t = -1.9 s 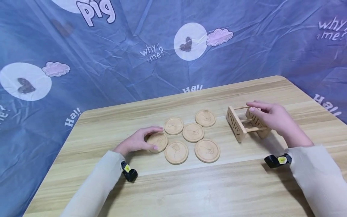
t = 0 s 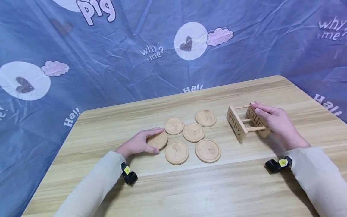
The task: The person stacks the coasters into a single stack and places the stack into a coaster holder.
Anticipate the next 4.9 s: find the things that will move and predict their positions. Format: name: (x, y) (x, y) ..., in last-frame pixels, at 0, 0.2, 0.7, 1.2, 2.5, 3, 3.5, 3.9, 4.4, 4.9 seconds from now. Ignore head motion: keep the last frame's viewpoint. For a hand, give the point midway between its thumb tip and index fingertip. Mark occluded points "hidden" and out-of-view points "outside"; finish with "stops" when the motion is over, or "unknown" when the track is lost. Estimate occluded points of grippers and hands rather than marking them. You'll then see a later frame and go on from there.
round wooden coaster: (157, 140) (158, 139) (164, 142) (172, 145) (177, 150) stops
left hand: (164, 141) (166, 141) (172, 143) (180, 146) (184, 151) (177, 129) (174, 123) (177, 122) (182, 123) (183, 124)

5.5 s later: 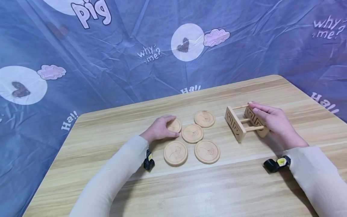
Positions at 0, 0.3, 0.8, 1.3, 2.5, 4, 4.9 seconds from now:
round wooden coaster: (172, 126) (171, 126) (166, 124) (169, 127) (177, 150) stops
left hand: (181, 126) (180, 126) (175, 125) (177, 129) (185, 153) (186, 156) (216, 151)

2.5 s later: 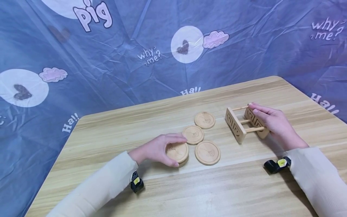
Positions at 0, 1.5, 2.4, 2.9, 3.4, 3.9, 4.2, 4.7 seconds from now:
left hand: (185, 154) (186, 157) (216, 152) (222, 154) (222, 149) (225, 155) stops

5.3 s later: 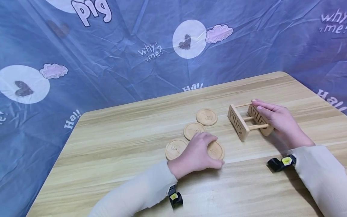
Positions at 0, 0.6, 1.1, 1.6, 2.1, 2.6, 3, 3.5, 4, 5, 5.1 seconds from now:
round wooden coaster: (212, 151) (197, 145) (186, 146) (180, 147) (179, 147) stops
left hand: (224, 152) (210, 145) (199, 145) (192, 146) (190, 147) (190, 147) (190, 148) (191, 134) (193, 122) (195, 128) (197, 129)

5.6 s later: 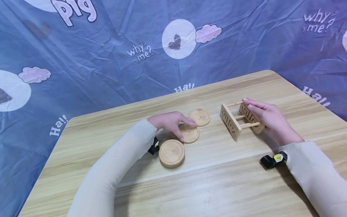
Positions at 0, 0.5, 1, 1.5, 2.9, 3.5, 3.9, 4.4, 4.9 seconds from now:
round wooden coaster: (188, 133) (188, 133) (183, 132) (183, 132) (177, 131) (174, 126) (172, 124) (171, 126) (173, 130)
left hand: (193, 134) (194, 136) (189, 134) (189, 133) (182, 133) (181, 126) (179, 125) (178, 127) (180, 130)

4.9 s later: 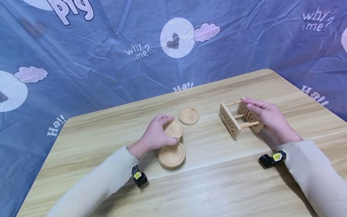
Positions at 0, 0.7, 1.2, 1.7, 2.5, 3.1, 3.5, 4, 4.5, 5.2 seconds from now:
round wooden coaster: (172, 130) (173, 145) (175, 149) stops
left hand: (179, 130) (181, 143) (183, 149) (182, 148) (174, 109) (183, 114) (189, 114) (192, 116) (192, 116) (189, 116)

